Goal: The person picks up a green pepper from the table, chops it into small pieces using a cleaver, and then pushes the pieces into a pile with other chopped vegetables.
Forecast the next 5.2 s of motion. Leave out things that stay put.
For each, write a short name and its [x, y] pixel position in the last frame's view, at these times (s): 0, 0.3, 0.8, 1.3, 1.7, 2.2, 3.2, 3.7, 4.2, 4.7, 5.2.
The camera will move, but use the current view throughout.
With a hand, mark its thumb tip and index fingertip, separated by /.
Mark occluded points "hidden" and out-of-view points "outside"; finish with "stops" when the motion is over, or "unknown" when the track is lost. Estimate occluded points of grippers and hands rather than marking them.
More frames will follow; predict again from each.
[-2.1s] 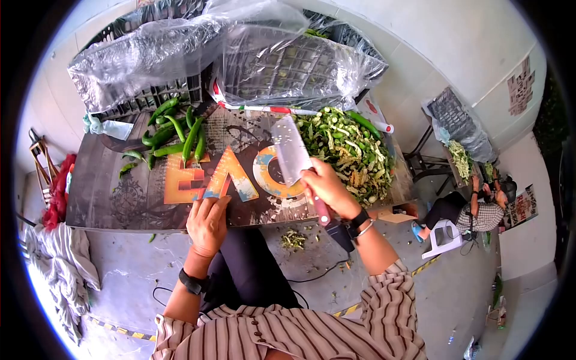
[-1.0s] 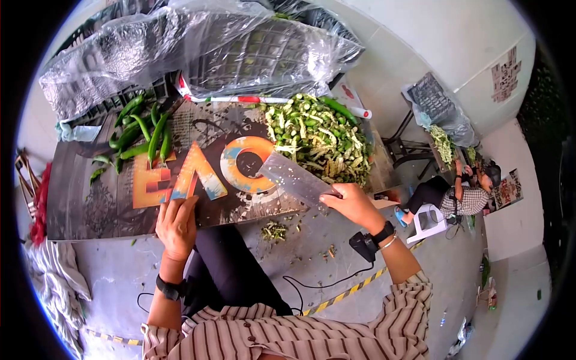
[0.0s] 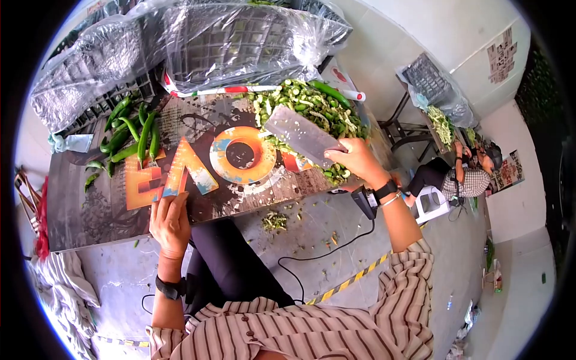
steel cleaver with wooden handle: [308, 139] [322, 165] [328, 161] [327, 156] [376, 169] [378, 202] [362, 207] [345, 209] [325, 212] [304, 209] [303, 201]
right hand: [326, 155]/[336, 159] [342, 176]/[350, 179] [346, 168]/[359, 169] [345, 162]/[358, 163] [377, 184]/[374, 192] [379, 212]/[378, 216] [362, 220]/[362, 224] [345, 221]/[342, 227] [324, 222]/[319, 224] [299, 225]/[295, 228] [299, 225]/[294, 221]

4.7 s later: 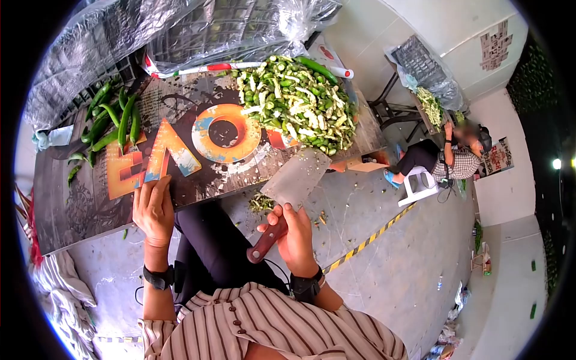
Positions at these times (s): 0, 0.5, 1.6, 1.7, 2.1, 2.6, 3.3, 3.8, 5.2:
steel cleaver with wooden handle: [292, 187] [290, 178] [296, 149] [293, 146] [252, 154] [257, 149] [325, 243] [290, 158] [246, 217]
right hand: [287, 205]/[282, 208] [286, 204]/[282, 201] [307, 176]/[311, 177] [305, 176]/[308, 176] [268, 176]/[268, 178] [280, 191]/[271, 164] [324, 262]/[328, 243] [286, 189]/[286, 194] [248, 254]/[251, 256]

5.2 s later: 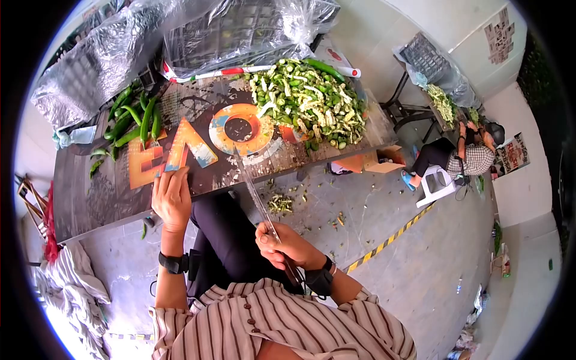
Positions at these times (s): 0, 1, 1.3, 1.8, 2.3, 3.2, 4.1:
steel cleaver with wooden handle: [258, 203] [300, 180] [305, 214] [328, 242] [337, 209] [275, 165] [220, 141]
long green pepper: [146, 120] [146, 120] [146, 120] [146, 120] [151, 112] [199, 162] [197, 163]
left hand: [182, 175]/[185, 167] [181, 177]/[182, 168] [186, 178]/[183, 169] [137, 153]/[133, 138] [151, 128]/[145, 113] [194, 168]/[189, 153] [192, 172]/[191, 164]
right hand: [259, 238]/[262, 241] [293, 208]/[289, 222] [291, 234]/[290, 244] [322, 239]/[325, 239] [326, 237]/[330, 231] [284, 199]/[283, 191] [234, 170]/[233, 145]

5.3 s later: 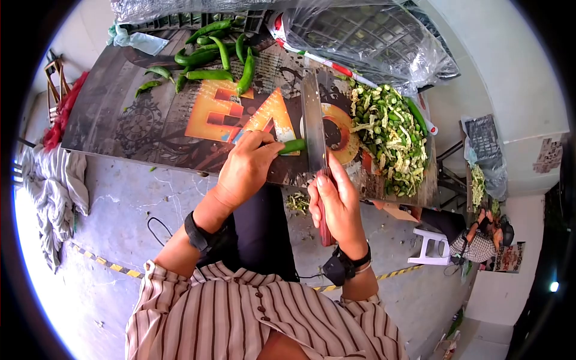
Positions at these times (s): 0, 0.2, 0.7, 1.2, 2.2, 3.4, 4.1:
steel cleaver with wooden handle: [316, 140] [318, 148] [318, 148] [319, 149] [317, 147] [444, 186] [333, 173]
right hand: [320, 179]/[324, 148] [324, 188]/[326, 158] [325, 188]/[326, 159] [327, 185]/[324, 157] [326, 175]/[321, 151] [441, 210]/[430, 216] [347, 200]/[335, 206]

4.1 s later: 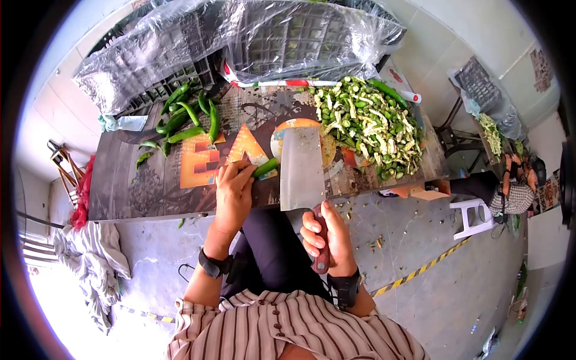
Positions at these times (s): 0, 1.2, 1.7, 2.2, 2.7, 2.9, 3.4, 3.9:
steel cleaver with wooden handle: [304, 180] [303, 187] [304, 189] [303, 189] [302, 188] [299, 184] [295, 187] [294, 189]
left hand: [250, 180]/[254, 167] [249, 178]/[253, 166] [251, 178]/[257, 164] [249, 178]/[257, 165] [250, 179]/[258, 165] [250, 179]/[258, 165] [248, 179]/[256, 165] [230, 183]/[231, 175]
right hand: [327, 201]/[317, 210] [328, 204]/[322, 221] [328, 207]/[324, 220] unknown

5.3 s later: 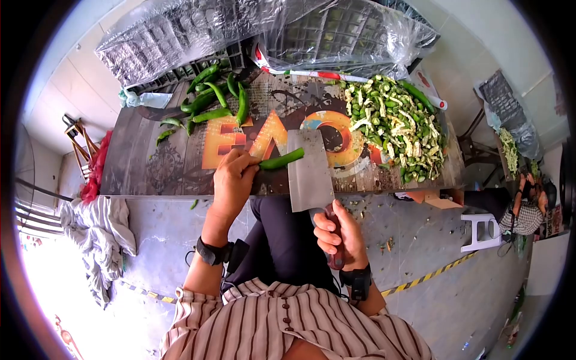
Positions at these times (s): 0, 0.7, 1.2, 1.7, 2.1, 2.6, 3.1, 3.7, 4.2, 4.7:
steel cleaver with wooden handle: [312, 182] [310, 180] [309, 177] [296, 176] [284, 176] [282, 175] [350, 177] [388, 151] [337, 142] [300, 155]
long green pepper: [280, 161] [279, 158] [279, 159] [280, 157] [276, 159] [276, 156] [280, 154] [289, 170] [292, 176] [294, 174]
left hand: [255, 166]/[255, 161] [255, 167]/[256, 162] [254, 166]/[256, 160] [255, 169]/[255, 163] [246, 170]/[246, 162] [242, 167]/[244, 162] [275, 166]/[276, 142] [284, 175]/[290, 162] [284, 181]/[289, 170] [286, 183]/[289, 174]
right hand: [340, 194]/[336, 225] [334, 195]/[332, 225] [335, 193]/[334, 209] [320, 193]/[315, 210] [307, 194]/[305, 209] [303, 195]/[299, 203] [368, 199]/[361, 212] [394, 198]/[383, 198] [347, 184]/[351, 189] [329, 188]/[337, 184]

